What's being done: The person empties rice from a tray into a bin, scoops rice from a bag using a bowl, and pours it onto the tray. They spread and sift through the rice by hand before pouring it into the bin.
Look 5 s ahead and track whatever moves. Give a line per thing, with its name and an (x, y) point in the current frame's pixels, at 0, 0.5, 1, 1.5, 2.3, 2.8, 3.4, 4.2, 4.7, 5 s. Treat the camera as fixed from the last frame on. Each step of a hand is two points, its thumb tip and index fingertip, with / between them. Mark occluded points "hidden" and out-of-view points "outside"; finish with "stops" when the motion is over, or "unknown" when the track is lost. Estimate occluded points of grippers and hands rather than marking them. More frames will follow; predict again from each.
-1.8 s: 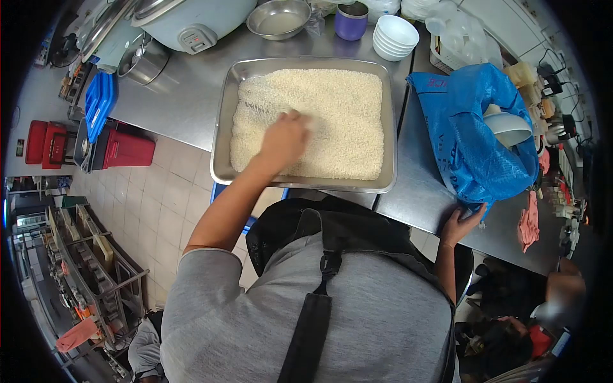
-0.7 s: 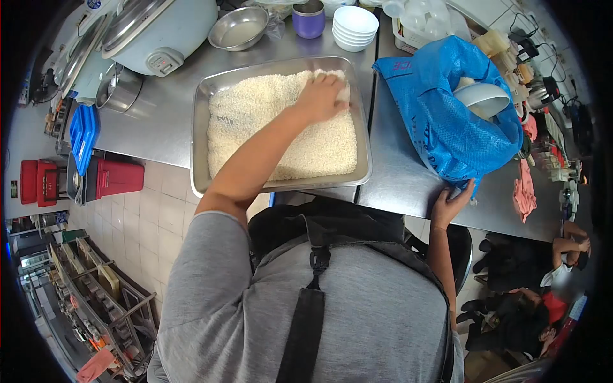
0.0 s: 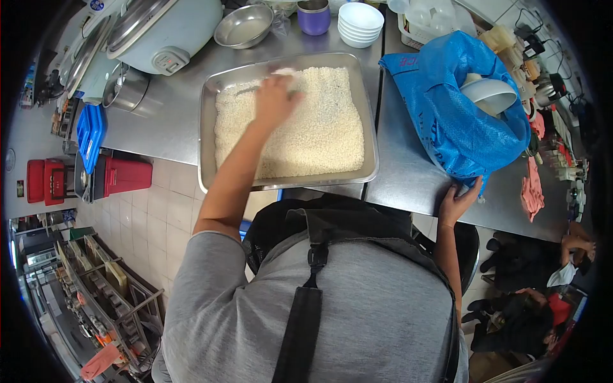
rectangular steel tray: (287, 121) (287, 121) (287, 121) (287, 121) (256, 138) (194, 210) (212, 239) (212, 210) (181, 228) (149, 251)
left hand: (300, 95)/(291, 80) (305, 152)/(317, 135) (278, 169)/(280, 138) (263, 115)/(269, 104) (191, 179)/(186, 172) (189, 267)/(190, 266) (207, 280)/(203, 278) (185, 251)/(178, 233) (156, 266)/(151, 257) (142, 308)/(141, 304)

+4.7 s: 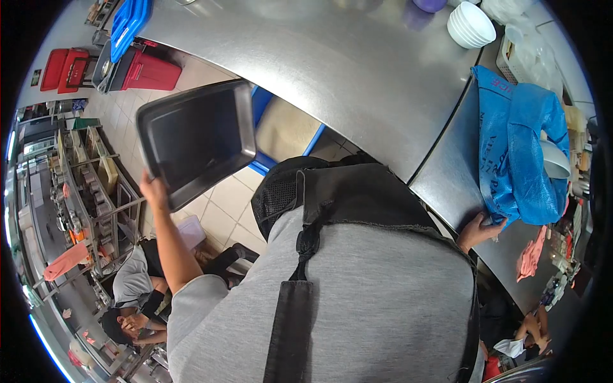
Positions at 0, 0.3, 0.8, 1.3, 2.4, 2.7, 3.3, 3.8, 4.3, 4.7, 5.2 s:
rectangular steel tray: (196, 140) (153, 155) (289, 80) (377, 80) (400, 96) stops
large white bowl: (556, 160) (556, 160) (556, 160) (556, 160) (554, 198) (568, 206) (541, 156) (529, 139) (537, 111) (538, 99) (510, 57)
left hand: (157, 175)/(154, 164) (126, 218)/(126, 212) (201, 96)/(201, 97) (302, 40)/(300, 23) (550, 166)/(566, 195) (574, 171)/(582, 201) (557, 143)/(559, 136) (547, 126)/(535, 119) (556, 84)/(541, 77) (546, 70)/(535, 72) (512, 27)/(502, 33)

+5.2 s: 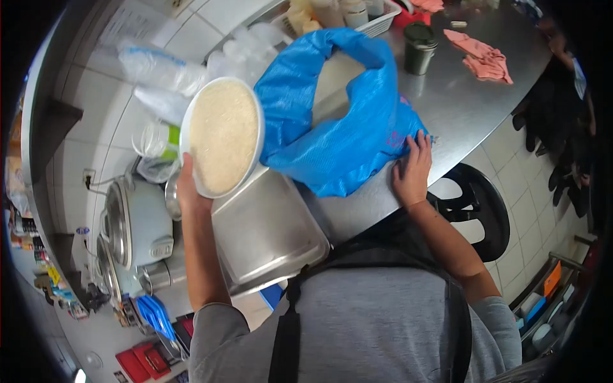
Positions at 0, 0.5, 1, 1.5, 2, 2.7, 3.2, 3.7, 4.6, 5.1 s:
rectangular steel tray: (263, 228) (263, 228) (263, 228) (263, 228) (263, 228) (263, 228) (266, 214) stops
large white bowl: (222, 137) (215, 242) (173, 248) (234, 116) (332, 99) stops
left hand: (186, 153)/(203, 145) (189, 258)/(190, 252) (154, 274)/(144, 270) (176, 142)/(157, 136) (253, 149)/(242, 126) (267, 225)/(250, 209) (283, 195)/(273, 178) (259, 236)/(237, 226) (256, 273)/(253, 258) (258, 221)/(254, 207)

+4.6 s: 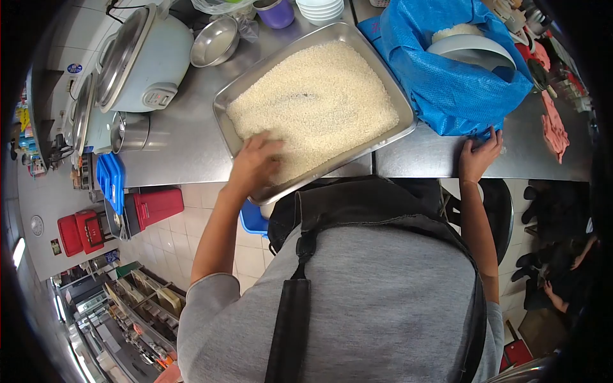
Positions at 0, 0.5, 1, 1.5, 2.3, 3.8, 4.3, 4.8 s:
left hand: (273, 164)/(280, 144) (311, 106)/(318, 88) (347, 119)/(349, 103) (312, 144)/(321, 133) (332, 81)/(340, 73) (294, 116)/(302, 100) (279, 137)/(281, 117) (352, 133)/(362, 112)

